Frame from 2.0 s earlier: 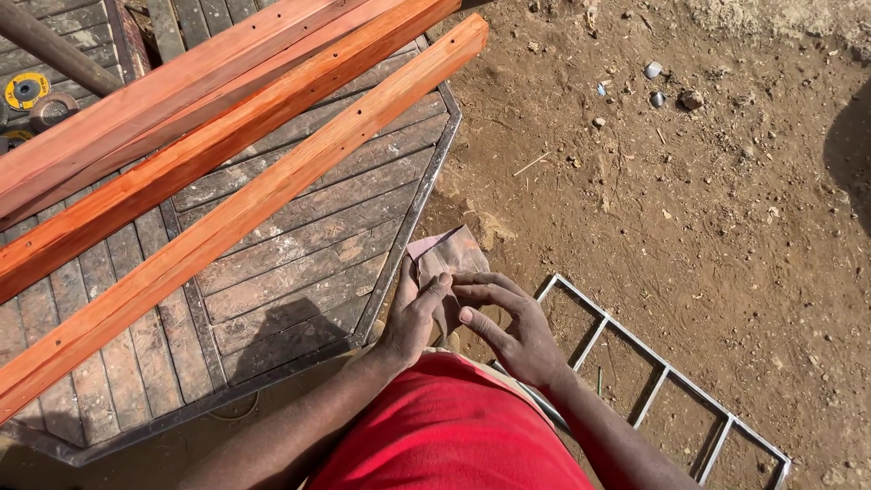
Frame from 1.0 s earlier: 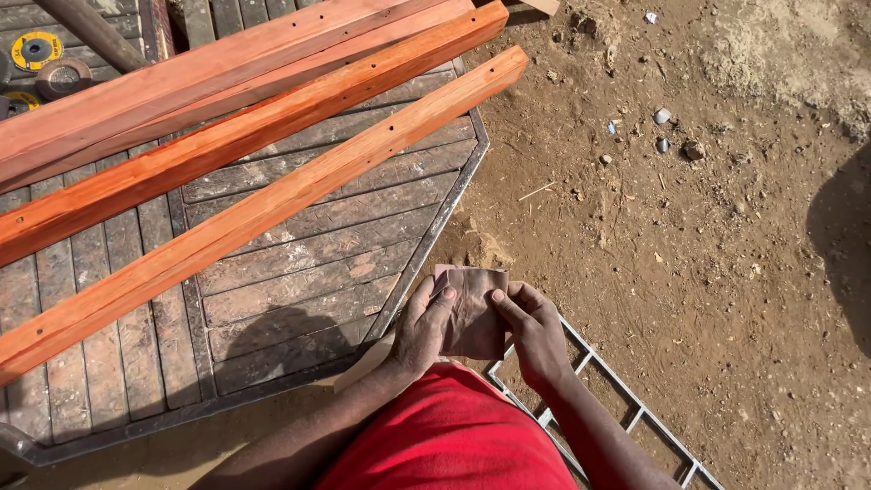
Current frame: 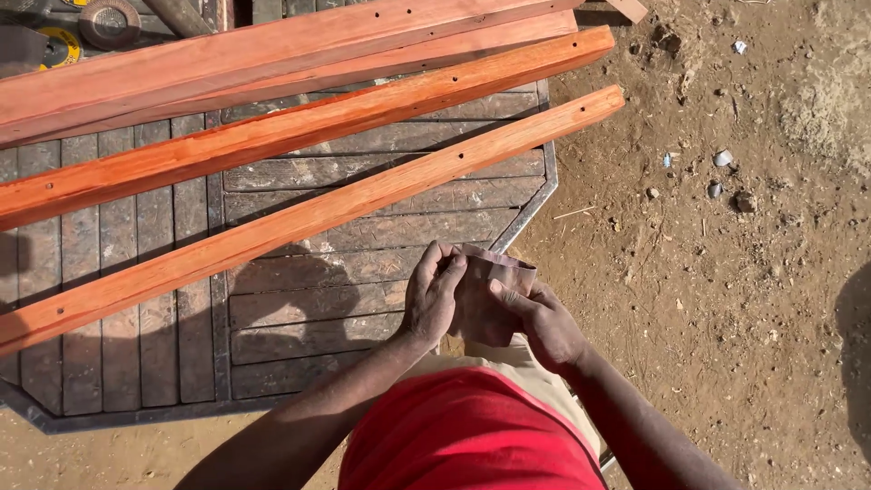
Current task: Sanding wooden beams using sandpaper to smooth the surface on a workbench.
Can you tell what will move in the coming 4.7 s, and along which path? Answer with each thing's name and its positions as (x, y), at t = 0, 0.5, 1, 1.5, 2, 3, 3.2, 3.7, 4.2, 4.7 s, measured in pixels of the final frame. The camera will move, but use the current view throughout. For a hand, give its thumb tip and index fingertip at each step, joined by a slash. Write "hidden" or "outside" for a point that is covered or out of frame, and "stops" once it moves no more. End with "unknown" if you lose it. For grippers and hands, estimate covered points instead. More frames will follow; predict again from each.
folded sandpaper sheet: (489, 295) (631, 171) (535, 115) (661, 85) (600, 100) (584, 93) (507, 142) (536, 116) (574, 92) (485, 124)
left hand: (460, 256)/(461, 265) (405, 192)/(387, 170) (378, 213)/(368, 163) (380, 210)/(366, 173) (378, 210)/(362, 176) (378, 213)/(360, 179) (378, 212)/(360, 178) (377, 212)/(357, 170) (380, 209)/(358, 177) (378, 213)/(357, 184)
right hand: (492, 283)/(489, 301) (644, 167)/(637, 167) (519, 140)/(519, 113) (660, 83)/(654, 86) (595, 109)/(603, 91) (576, 106)/(587, 85) (525, 151)/(513, 118) (550, 121)/(544, 112) (557, 109)/(561, 93) (477, 148)/(474, 128)

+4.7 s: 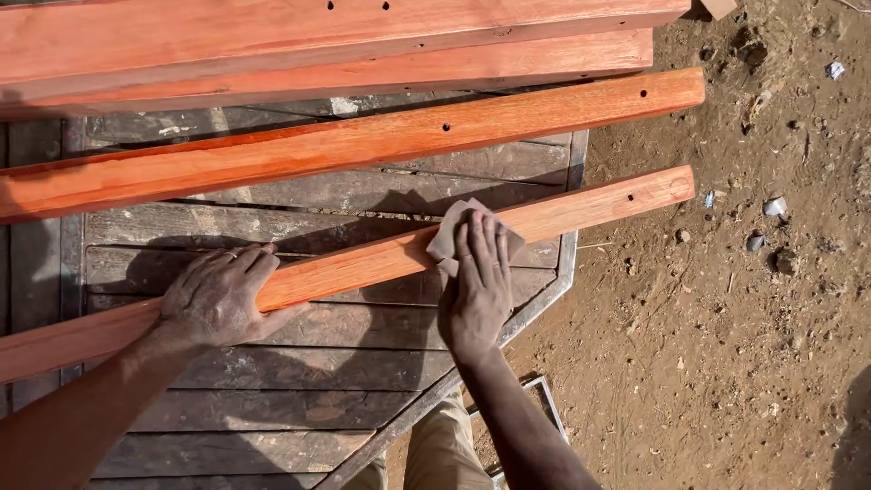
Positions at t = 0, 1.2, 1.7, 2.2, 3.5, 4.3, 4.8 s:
folded sandpaper sheet: (470, 235) (294, 300) (707, 203) (482, 247) (463, 233) (277, 261) (272, 265)
left hand: (300, 318)/(276, 269) (289, 311)/(274, 273) (299, 317)/(261, 277) (299, 315)/(261, 273) (293, 317)/(265, 266) (262, 288)/(270, 245) (260, 286)/(262, 250)
right hand: (450, 272)/(450, 238) (309, 323)/(295, 288) (720, 198)/(721, 191) (517, 268)/(484, 240) (441, 271)/(435, 235) (375, 184)/(386, 185) (442, 209)/(448, 199)

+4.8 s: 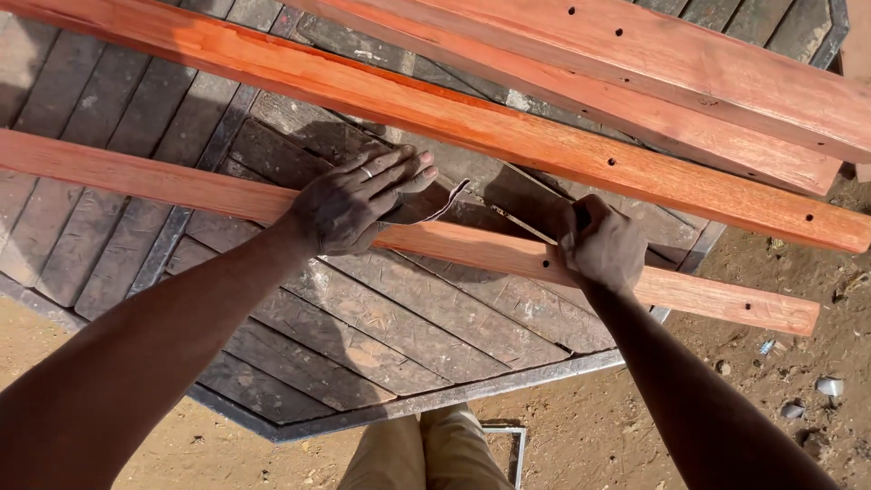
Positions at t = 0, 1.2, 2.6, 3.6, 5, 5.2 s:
folded sandpaper sheet: (422, 201) (343, 237) (280, 236) (285, 228) outside (201, 197)
left hand: (406, 214)/(418, 185) (338, 249)/(366, 218) (302, 247)/(305, 219) (308, 246)/(296, 216) (74, 178)/(64, 148) (228, 220)/(203, 181)
right hand: (571, 225)/(581, 219) (576, 209)/(579, 214) (565, 194)/(573, 222) (571, 186)/(585, 217) (503, 189)/(514, 165) (347, 223)/(353, 178)

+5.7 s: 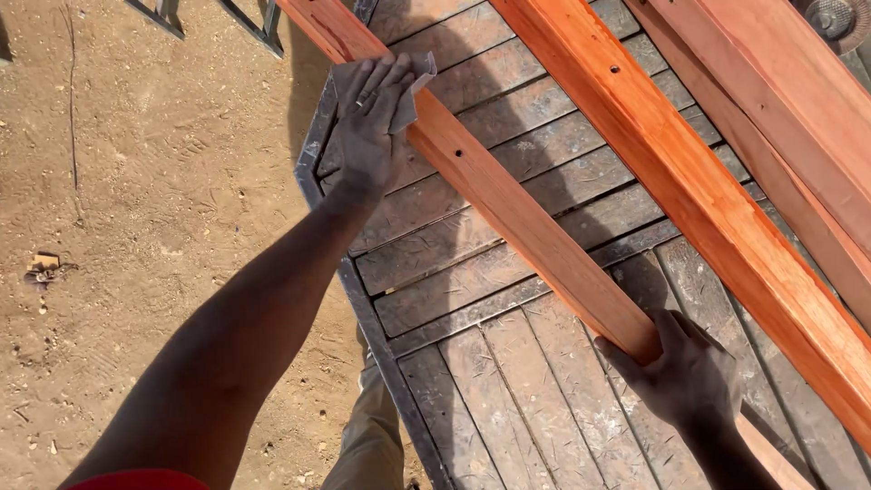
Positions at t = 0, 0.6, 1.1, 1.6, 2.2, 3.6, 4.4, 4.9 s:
folded sandpaper sheet: (388, 90) (340, 17) (335, 40) (638, 324) (601, 274) (385, 50) (349, 29) (344, 81)
left hand: (404, 117)/(416, 71) (357, 27)/outside (363, 57)/(366, 28) (622, 330)/(639, 320) (600, 295)/(625, 268) (397, 70)/(415, 36) (355, 38)/(371, 24) (344, 103)/(365, 72)
right hand: (605, 345)/(647, 331) (606, 335)/(651, 320) (598, 332)/(639, 322) (643, 355)/(652, 345) (621, 342)/(648, 325) (602, 330)/(647, 322) (607, 344)/(656, 334) (449, 223)/(483, 180)

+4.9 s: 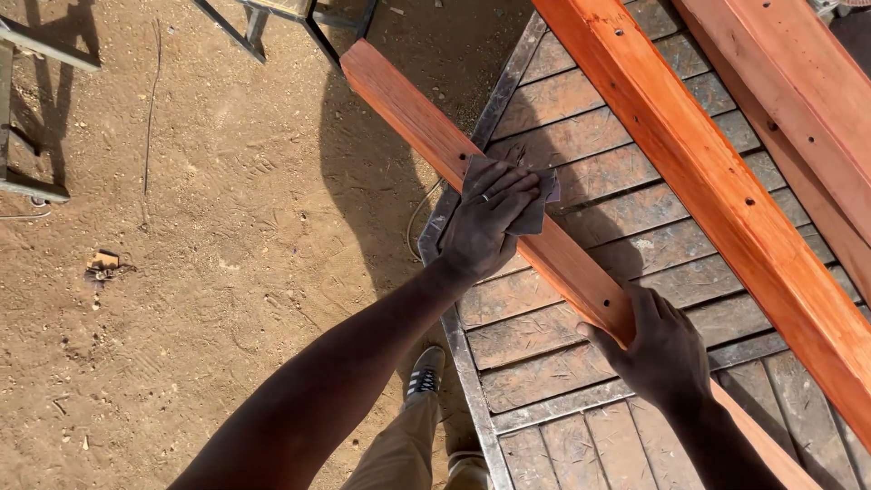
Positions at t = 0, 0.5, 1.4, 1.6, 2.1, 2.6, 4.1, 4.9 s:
folded sandpaper sheet: (514, 195) (371, 50) (493, 190) (386, 78) (360, 70) (368, 69) (517, 240) (391, 102)
left hand: (510, 214)/(538, 190) (370, 56)/(379, 39) (500, 203)/(509, 193) (409, 85)/(411, 74) (363, 79)/(372, 51) (371, 79)/(384, 57) (522, 253)/(529, 242) (399, 119)/(410, 99)
right hand: (589, 329)/(621, 289) (517, 264)/(564, 241) (539, 267)/(567, 242) (516, 262)/(567, 241) (514, 257)/(566, 250) (518, 262)/(569, 255) (537, 266)/(567, 245) (522, 262)/(567, 243)

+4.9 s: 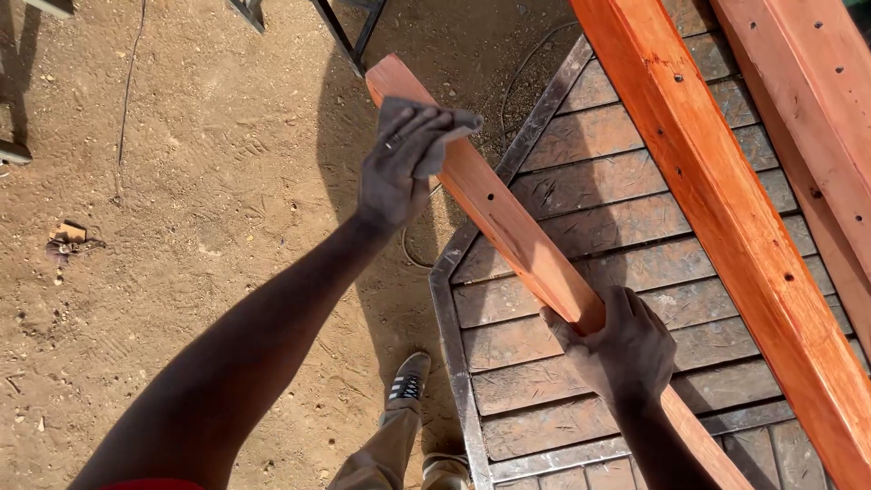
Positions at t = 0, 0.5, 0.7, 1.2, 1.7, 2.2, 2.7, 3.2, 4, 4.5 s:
folded sandpaper sheet: (426, 132) (401, 66) (403, 88) (407, 60) (414, 103) (550, 266) (587, 332) outside outside outside
left hand: (434, 153)/(447, 129) (388, 80)/(409, 68) (410, 92)/(423, 72) (401, 67)/(410, 52) (420, 133)/(434, 84) (562, 285)/(577, 265) (583, 343)/(585, 332) outside outside outside
right hand: (550, 317)/(602, 304) (549, 314)/(606, 306) (551, 314)/(604, 301) (553, 312)/(608, 308) (552, 314)/(607, 309) (565, 322)/(600, 308) (567, 372)/(622, 358) outside outside outside

